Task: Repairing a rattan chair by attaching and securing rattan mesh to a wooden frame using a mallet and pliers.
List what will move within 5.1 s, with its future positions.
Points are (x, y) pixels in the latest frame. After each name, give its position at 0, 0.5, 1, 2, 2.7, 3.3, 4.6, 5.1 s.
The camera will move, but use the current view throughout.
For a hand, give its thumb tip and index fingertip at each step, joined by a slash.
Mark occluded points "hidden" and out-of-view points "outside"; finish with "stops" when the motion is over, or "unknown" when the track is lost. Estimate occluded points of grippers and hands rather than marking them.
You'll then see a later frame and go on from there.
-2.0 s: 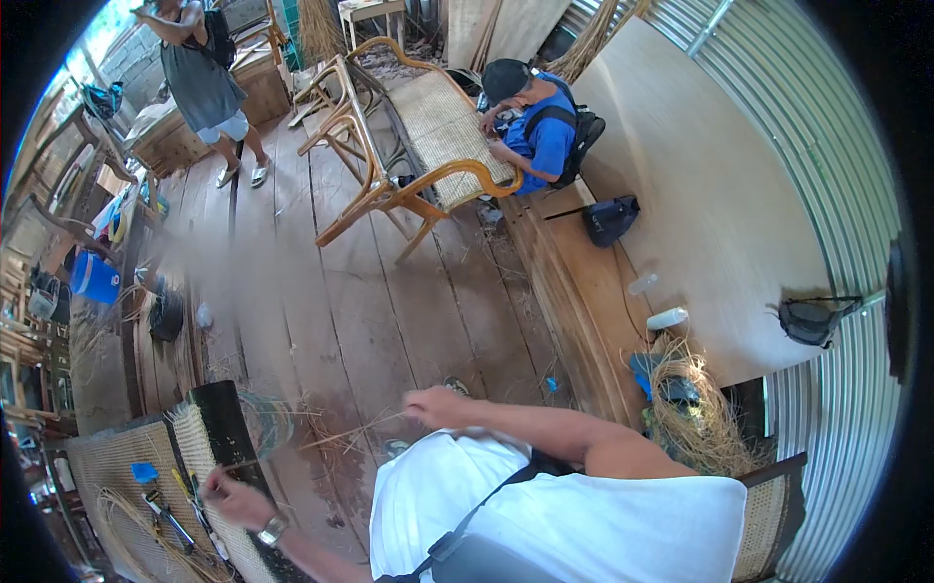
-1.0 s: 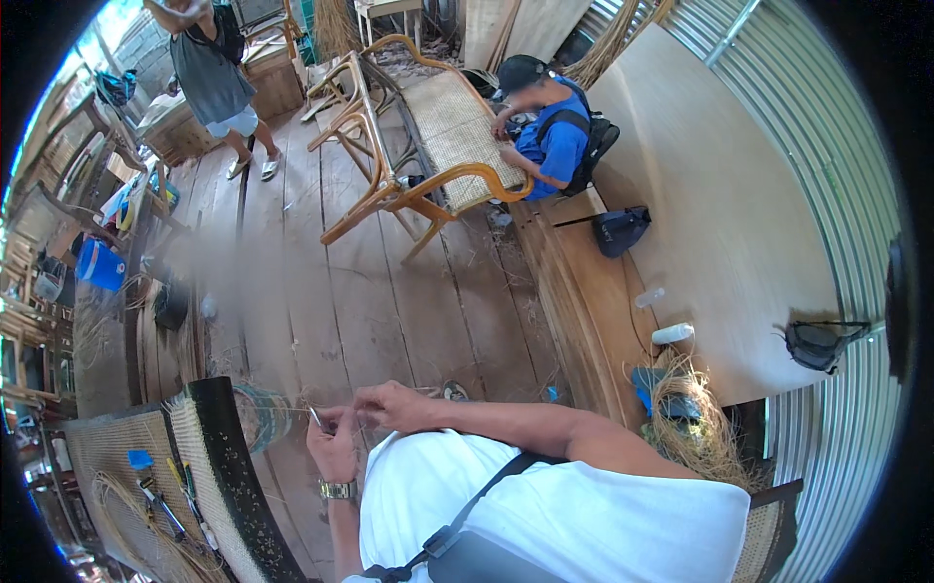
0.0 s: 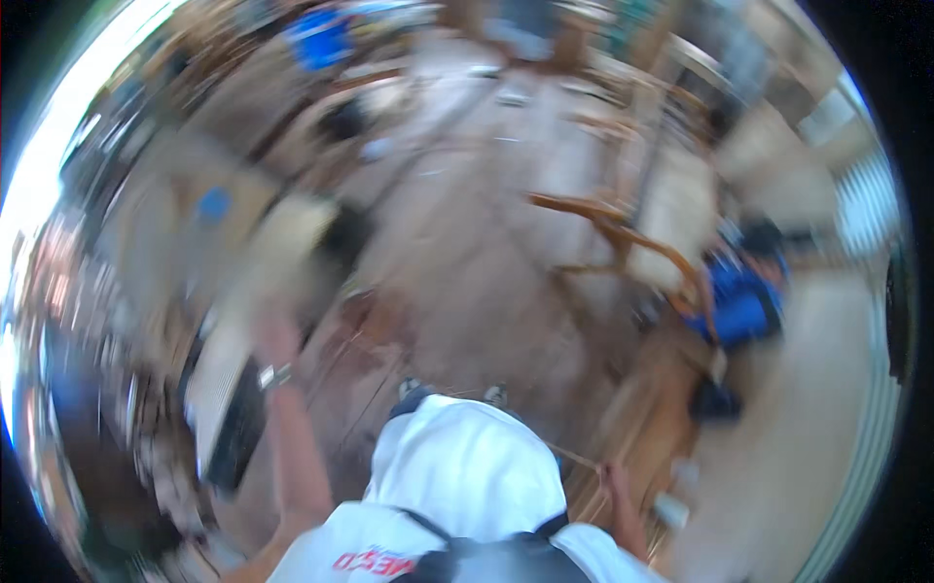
long thin rattan strand: (572, 456) (380, 361) (365, 356) (330, 343) (298, 304) (279, 279) (205, 356) (234, 280)
small metal weaving tool: (268, 396) (204, 412) hidden hidden hidden hidden (179, 381) (184, 305)
white wax lump: hidden (216, 326) (216, 326) (216, 326) (216, 326) (216, 326) (205, 323) (241, 271)
left hand: (287, 303)/(278, 299) (219, 390)/(218, 396) (191, 365)/(197, 355) (327, 323)/(322, 324) (204, 337)/(203, 339) (241, 336)/(242, 342) (189, 363)/(190, 367) (199, 294)/(199, 297)
right hand: (596, 467)/(601, 467) (622, 306)/(636, 315) (587, 317)/(596, 324) (335, 346)/(347, 340) (569, 138)/(581, 143) (230, 249)/(221, 234) (219, 331)/(211, 322) (244, 272)/(248, 264)

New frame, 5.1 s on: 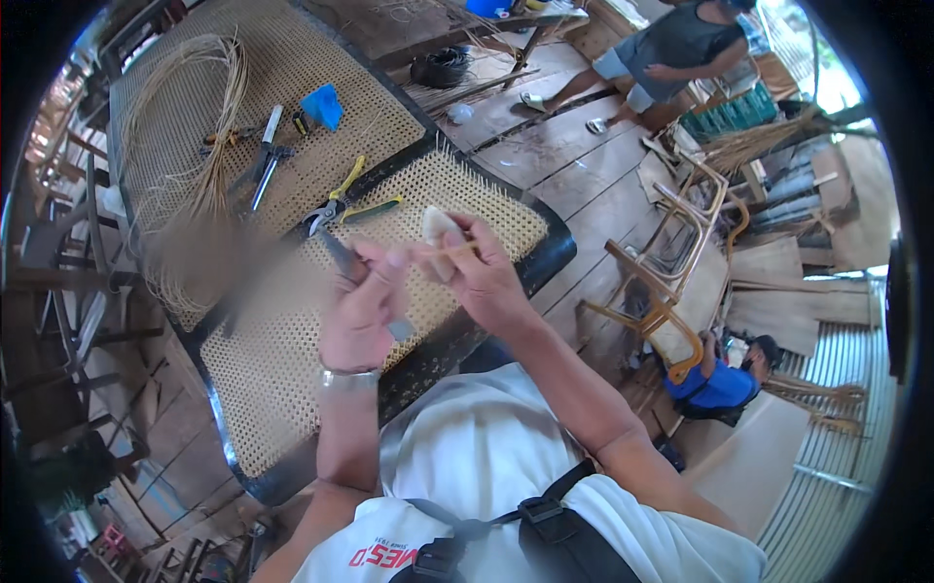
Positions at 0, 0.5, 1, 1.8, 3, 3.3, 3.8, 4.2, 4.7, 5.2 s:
long thin rattan strand: (442, 252) (535, 277) (507, 472) (663, 361) (635, 285) (602, 357) (435, 424) (366, 472) (434, 332) (484, 327)
small metal weaving tool: (341, 257) (418, 329) (514, 347) (609, 363) (586, 348) (579, 344) hidden hidden hidden hidden
white wax lump: (441, 238) (475, 294) (711, 383) (629, 367) (607, 362) (601, 361) (604, 304) (371, 264) (329, 235) (329, 235)
left hand: (388, 254)/(381, 257) (464, 308)/(459, 309) (157, 459)/(155, 459) (622, 364)/(618, 366) (595, 360)/(588, 352) (599, 346)/(580, 343) (405, 445)/(401, 433) (379, 508)/(377, 504) (292, 325)/(291, 322) (462, 315)/(454, 312)
right hand: (443, 240)/(430, 223) (503, 284)/(481, 298) (717, 380)/(714, 374) (649, 360)/(633, 358) (583, 378)/(569, 375) (615, 358)/(599, 357) (617, 276)/(592, 281) (384, 245)/(399, 228) (538, 337)/(537, 341) (593, 331)/(600, 316)

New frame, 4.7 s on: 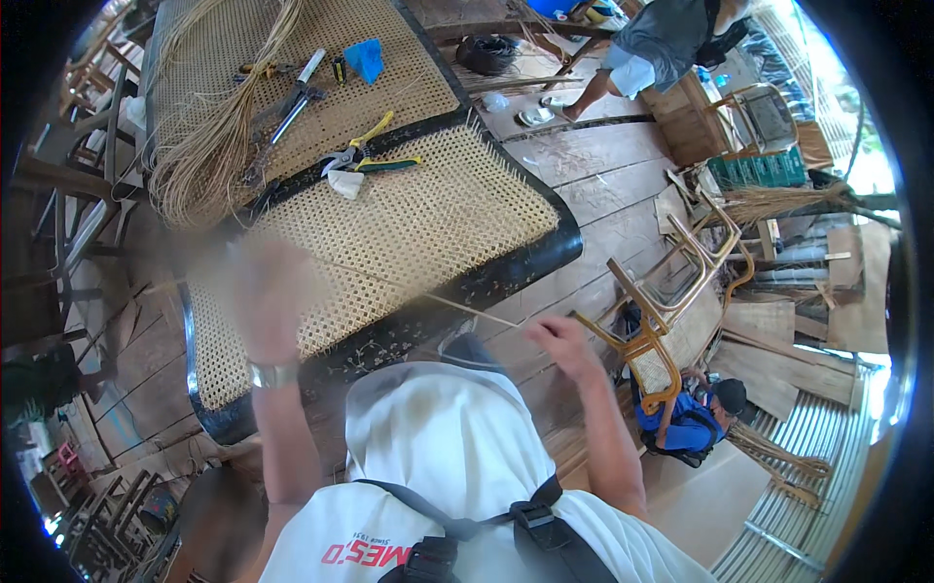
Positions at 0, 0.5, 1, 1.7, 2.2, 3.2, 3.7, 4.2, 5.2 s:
long thin rattan strand: (430, 297) (481, 309) (527, 300) (592, 276) hidden hidden hidden (525, 237) (540, 172)
small metal weaving tool: hidden hidden (462, 264) (576, 272) hidden hidden hidden (499, 230) (499, 163)
yellow-handled cutting pliers: (363, 153) (363, 153) (363, 153) (363, 153) (363, 153) (326, 151) (250, 182) stops
left hand: (292, 257)/(292, 253) (462, 287)/(455, 283) (489, 272)/(481, 270) (585, 269)/(585, 255) (420, 197)/(386, 176) (368, 165)/(366, 159) (284, 184)/(274, 184) (522, 243)/(519, 236) (526, 167)/(515, 174)
right hand: (530, 329)/(527, 333) (582, 339)/(591, 327) (545, 326)/(540, 327) (575, 278)/(567, 280) (589, 278)/(586, 276) (566, 388)/(567, 388) (580, 369)/(579, 371) (534, 257)/(530, 251) (541, 190)/(533, 190)

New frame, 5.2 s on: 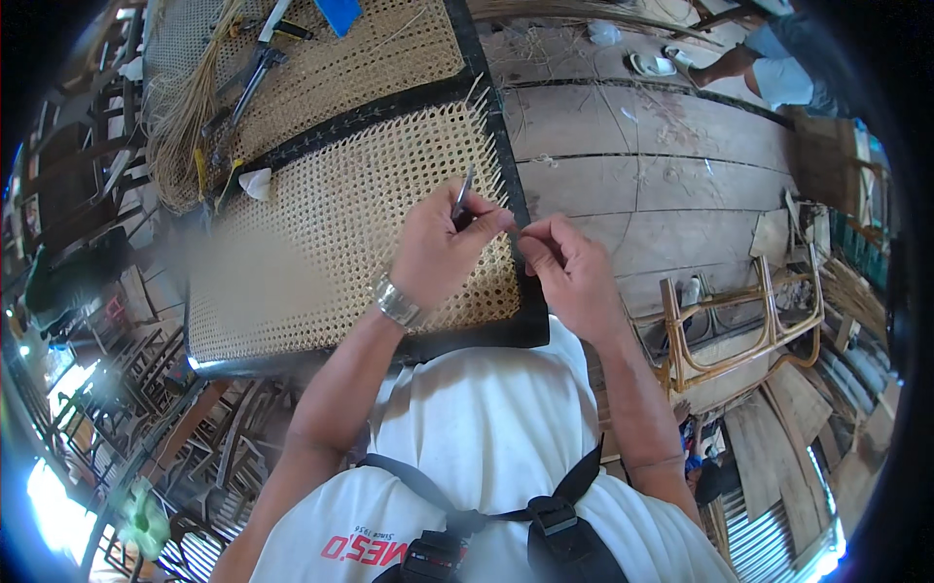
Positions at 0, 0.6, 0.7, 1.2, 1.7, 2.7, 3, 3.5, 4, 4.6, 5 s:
long thin rattan strand: (518, 232) (514, 221) (515, 218) (510, 220) (503, 221) (518, 229) (519, 221) (488, 215) (502, 220) (481, 212) (493, 216)
small metal weaving tool: (461, 198) (480, 221) (480, 222) (480, 225) (476, 221) hidden hidden (469, 210) (467, 212) (464, 215) (456, 200)
left hand: (503, 213)/(486, 216) (465, 215)/(454, 211) (474, 214)/(463, 208) (472, 219)/(460, 217) (471, 219)/(452, 215) (450, 195)/(420, 190) (433, 134)/(390, 123) (458, 203)/(448, 205) (457, 214)/(450, 208) (469, 199)/(447, 226) (422, 161)/(393, 155)
right hand: (522, 248)/(523, 234) (538, 222)/(543, 219) (539, 219)/(543, 216) (527, 218)/(533, 216) (520, 215)/(526, 216) (546, 235)/(549, 239) (504, 157)/(497, 149) (505, 207)/(524, 206) (515, 196)/(531, 199) (489, 206)/(502, 208) (511, 226)/(516, 221)

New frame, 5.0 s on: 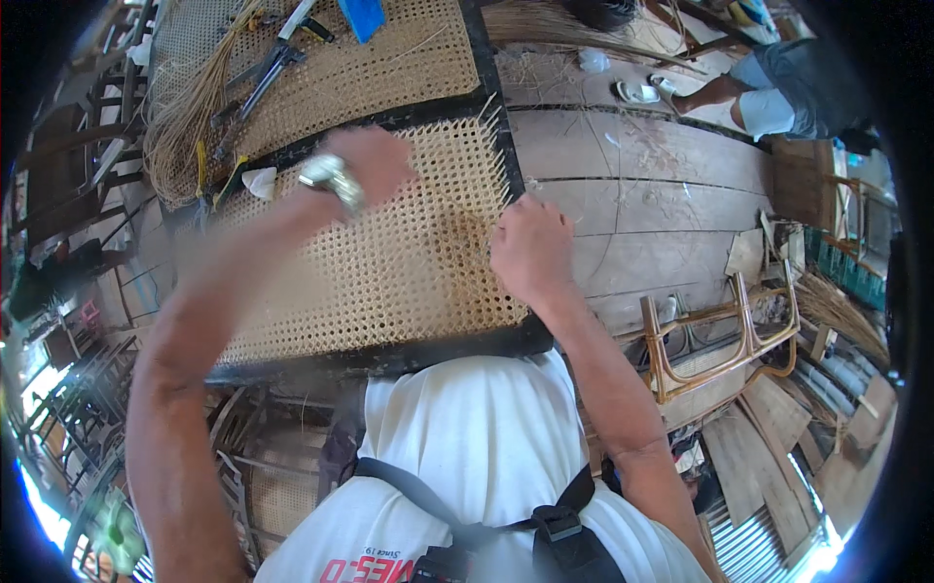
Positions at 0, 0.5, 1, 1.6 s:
long thin rattan strand: (487, 226) (504, 231) (538, 260) (468, 220)
small metal weaving tool: (449, 213) (439, 194) (423, 170) (433, 217)
left hand: (414, 175)/(384, 169) (442, 205)/(417, 196) (422, 190)/(397, 190) (418, 212)/(399, 220)
right hand: (502, 237)/(506, 232) (520, 221)/(544, 236) (563, 257)/(577, 256) (490, 212)/(500, 216)

